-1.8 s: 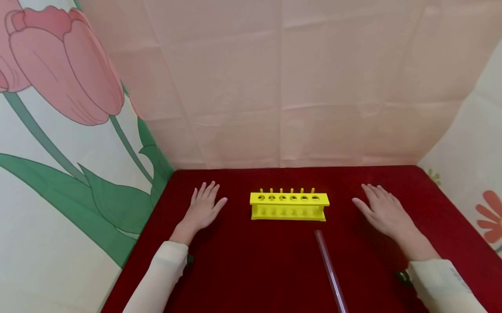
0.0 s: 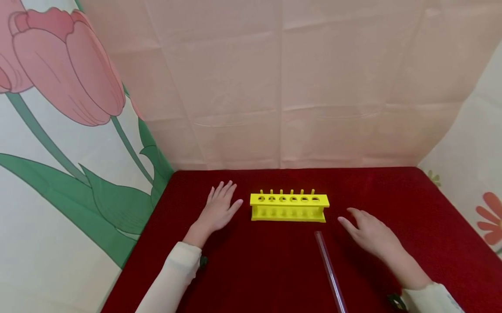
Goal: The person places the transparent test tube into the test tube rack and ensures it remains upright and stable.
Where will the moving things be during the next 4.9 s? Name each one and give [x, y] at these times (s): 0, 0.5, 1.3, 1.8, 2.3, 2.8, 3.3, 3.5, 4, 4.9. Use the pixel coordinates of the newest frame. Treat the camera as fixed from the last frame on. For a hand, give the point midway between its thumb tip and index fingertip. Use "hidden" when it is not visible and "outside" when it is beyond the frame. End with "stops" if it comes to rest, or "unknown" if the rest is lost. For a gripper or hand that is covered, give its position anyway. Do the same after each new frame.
transparent test tube: [331, 274] [331, 274] [331, 274] [331, 274] [331, 274] [331, 274] [331, 274] [331, 274] [330, 273] [330, 262]
right hand: [354, 216] [350, 222] [340, 233] [336, 240] [333, 248] [331, 253] [329, 254] [329, 254] [330, 251] [330, 243]

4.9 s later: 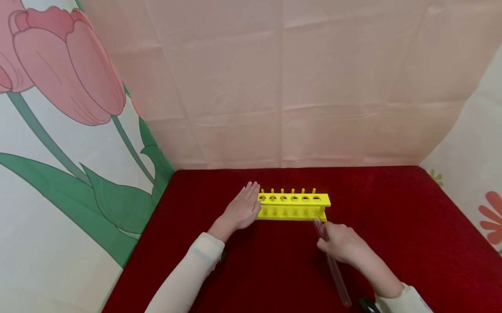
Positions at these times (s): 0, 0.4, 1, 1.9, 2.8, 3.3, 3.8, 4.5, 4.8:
transparent test tube: [332, 262] [330, 253] [326, 241] [319, 224] [310, 212] [305, 207] [300, 202] [293, 195] [289, 193]
right hand: [332, 242] [330, 235] [328, 224] [325, 207] [319, 197] [313, 193] [309, 189] [299, 183] [295, 180]

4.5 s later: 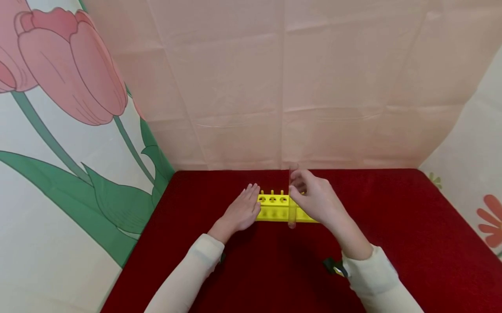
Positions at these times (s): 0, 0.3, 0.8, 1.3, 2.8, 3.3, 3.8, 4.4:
transparent test tube: [293, 197] [289, 194] [284, 189] [280, 186] [265, 178] [264, 178] [262, 180] [262, 183]
right hand: [299, 184] [295, 181] [289, 177] [286, 174] [271, 166] [270, 167] [268, 169] [267, 171]

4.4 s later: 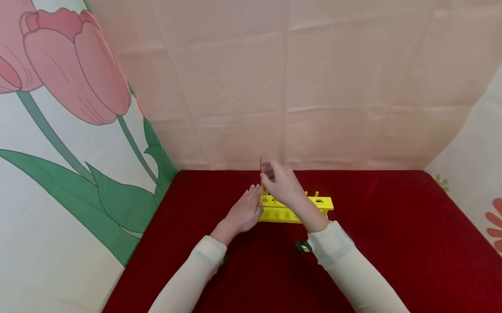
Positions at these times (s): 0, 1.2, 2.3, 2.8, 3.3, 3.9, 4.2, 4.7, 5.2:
transparent test tube: [264, 183] [264, 189] [263, 193] stops
right hand: [270, 171] [268, 176] [269, 182] [268, 184] [268, 186] stops

